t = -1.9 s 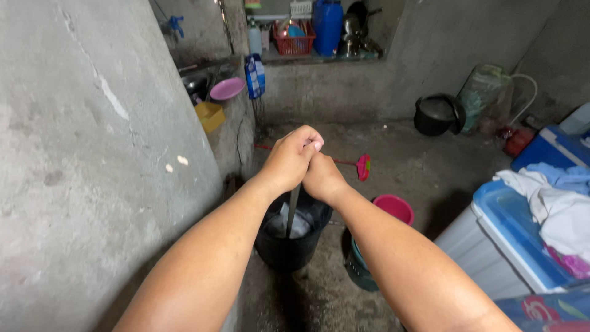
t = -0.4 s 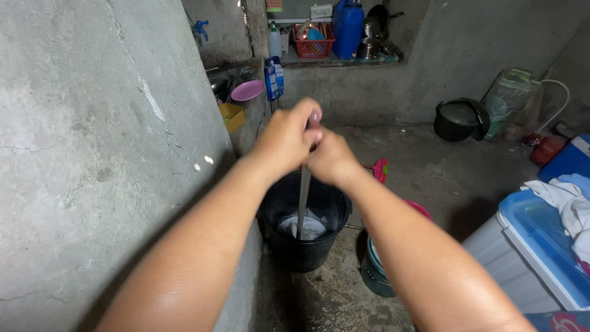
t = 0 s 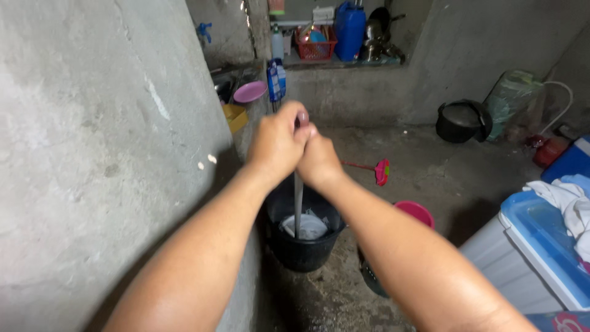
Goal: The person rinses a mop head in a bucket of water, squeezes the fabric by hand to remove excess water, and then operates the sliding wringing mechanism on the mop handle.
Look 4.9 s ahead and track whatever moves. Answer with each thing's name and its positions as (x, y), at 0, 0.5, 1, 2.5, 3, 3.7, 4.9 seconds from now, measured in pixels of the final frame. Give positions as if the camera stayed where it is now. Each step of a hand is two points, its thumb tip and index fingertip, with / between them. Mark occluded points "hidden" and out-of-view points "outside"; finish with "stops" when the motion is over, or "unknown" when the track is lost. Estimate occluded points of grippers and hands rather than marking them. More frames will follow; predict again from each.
string mop with white handle: (299, 196) (298, 209) (301, 207) (324, 143) (308, 130) (311, 169) (297, 202)
left hand: (315, 131)/(304, 118) (312, 157)/(291, 151) (315, 117)/(296, 120) (328, 170)/(319, 151) (315, 130)/(307, 129) (308, 149)/(307, 153) (309, 171)/(303, 170)
right hand: (293, 136)/(298, 132) (291, 178)/(285, 169) (297, 159)/(299, 137) (314, 97)/(327, 93) (323, 120)/(320, 109) (304, 178)/(308, 176) (288, 221)/(298, 216)

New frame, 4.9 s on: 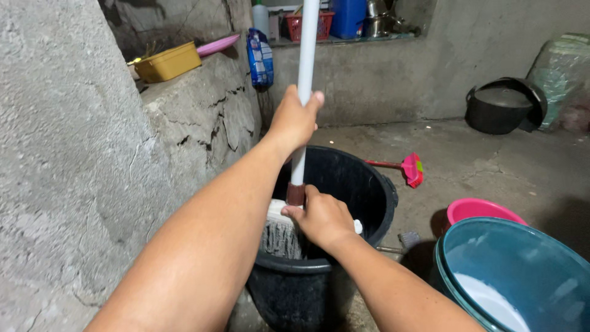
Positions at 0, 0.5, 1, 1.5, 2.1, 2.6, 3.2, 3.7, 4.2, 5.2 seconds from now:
string mop with white handle: (299, 166) (302, 181) (301, 182) (298, 191) (294, 197) (295, 184) (302, 177) (297, 166) (296, 163) (300, 165)
left hand: (322, 89)/(308, 100) (292, 159)/(266, 142) (304, 191)/(300, 185) (299, 197)/(300, 198) (286, 184)/(287, 186) (282, 171)/(290, 170) (313, 182)/(311, 173) (307, 168)/(292, 179) (308, 169)/(306, 159) (310, 170)/(303, 182)
right hand: (281, 207)/(303, 198) (299, 161)/(317, 158) (297, 163)/(310, 168) (301, 175)/(316, 186) (321, 179)/(331, 181) (319, 173)/(308, 182) (315, 177)/(314, 182) (314, 166)/(317, 184) stops

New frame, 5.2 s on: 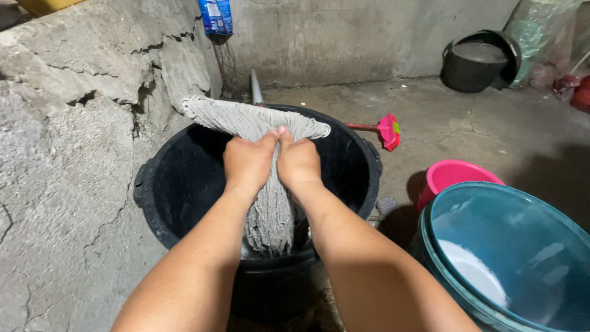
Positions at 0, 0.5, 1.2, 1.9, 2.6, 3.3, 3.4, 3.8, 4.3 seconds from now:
string mop with white handle: (261, 124) (259, 122) (262, 122) (257, 119) (241, 111) (250, 115) stops
left hand: (274, 131)/(265, 148) (272, 128)/(269, 135) (287, 138)/(288, 134) (275, 132)/(273, 140) (255, 107)/(260, 108) (269, 126)/(253, 147) (269, 129)/(252, 147) (260, 122)/(245, 136) (273, 125)/(285, 138)
right hand: (282, 127)/(288, 153) (281, 131)/(289, 142) (297, 123)/(279, 121) (288, 126)/(280, 150) (263, 128)/(268, 142) (277, 127)/(287, 149) (278, 129)/(289, 148) (269, 130)/(277, 149) (280, 127)/(282, 141)

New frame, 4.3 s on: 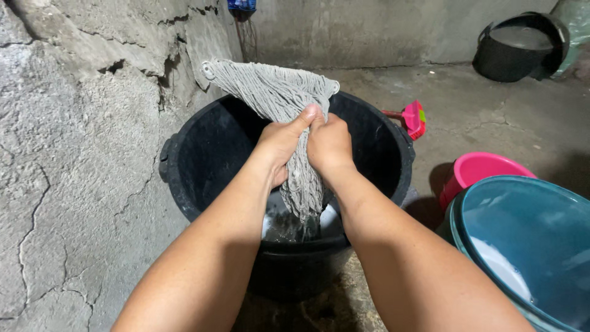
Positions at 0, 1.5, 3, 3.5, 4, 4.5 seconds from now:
string mop with white handle: (281, 95) (276, 95) (268, 93) stops
left hand: (309, 104)/(318, 119) (311, 114)/(310, 125) (289, 106)/(284, 117) (308, 116)/(307, 118) (299, 117)/(293, 129) (299, 115)/(290, 124)
right hand: (315, 107)/(314, 122) (320, 101)/(313, 126) (310, 112)/(303, 132) (317, 115)/(302, 128) (317, 118)/(310, 145) (315, 116)/(316, 139)

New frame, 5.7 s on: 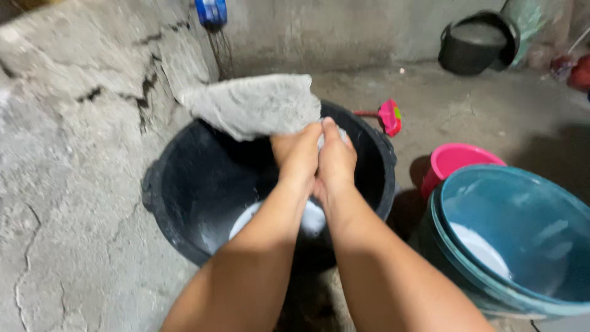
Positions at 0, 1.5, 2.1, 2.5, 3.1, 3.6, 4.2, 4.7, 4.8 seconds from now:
string mop with white handle: (263, 106) (271, 109) (261, 110) (256, 106) (268, 103) (259, 108) (243, 104) (248, 108) (248, 107)
left hand: (317, 126)/(299, 114) (307, 127)/(307, 118) (289, 121)/(300, 118) (298, 114)/(308, 114) (315, 130)/(308, 117) (296, 118)/(284, 106) (294, 112)/(289, 104) (299, 113)/(294, 108) (299, 113)/(296, 109)
right hand: (330, 122)/(318, 124) (330, 127)/(309, 131) (305, 152)/(320, 118) (311, 112)/(316, 117) (317, 138)/(301, 143) (315, 152)/(303, 166) (293, 114)/(299, 108) (320, 116)/(314, 120) (314, 113)/(304, 128)

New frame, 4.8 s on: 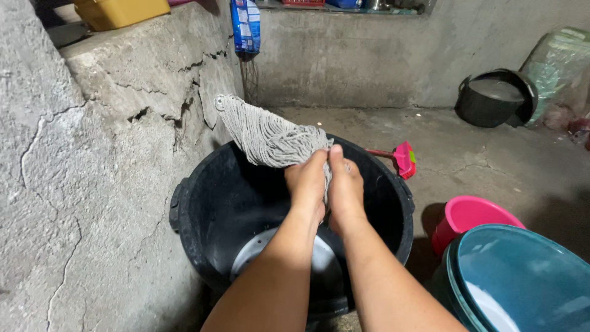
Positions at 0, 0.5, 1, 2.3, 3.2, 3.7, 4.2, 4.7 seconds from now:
string mop with white handle: (278, 140) (289, 139) (296, 140) (321, 143) (287, 154) (304, 148) (303, 151) (297, 149)
left hand: (326, 151)/(323, 146) (331, 162)/(327, 158) (338, 170)/(327, 172) (327, 205)/(309, 175) (302, 158)/(312, 158) (324, 161)/(311, 176) (325, 162)/(313, 179) (309, 144)/(314, 150)
right hand: (340, 152)/(329, 164) (348, 170)/(333, 175) (342, 180)/(326, 180) (319, 167)/(306, 177) (318, 163)/(341, 156) (335, 163)/(321, 185) (341, 169)/(327, 190) (325, 164)/(326, 160)

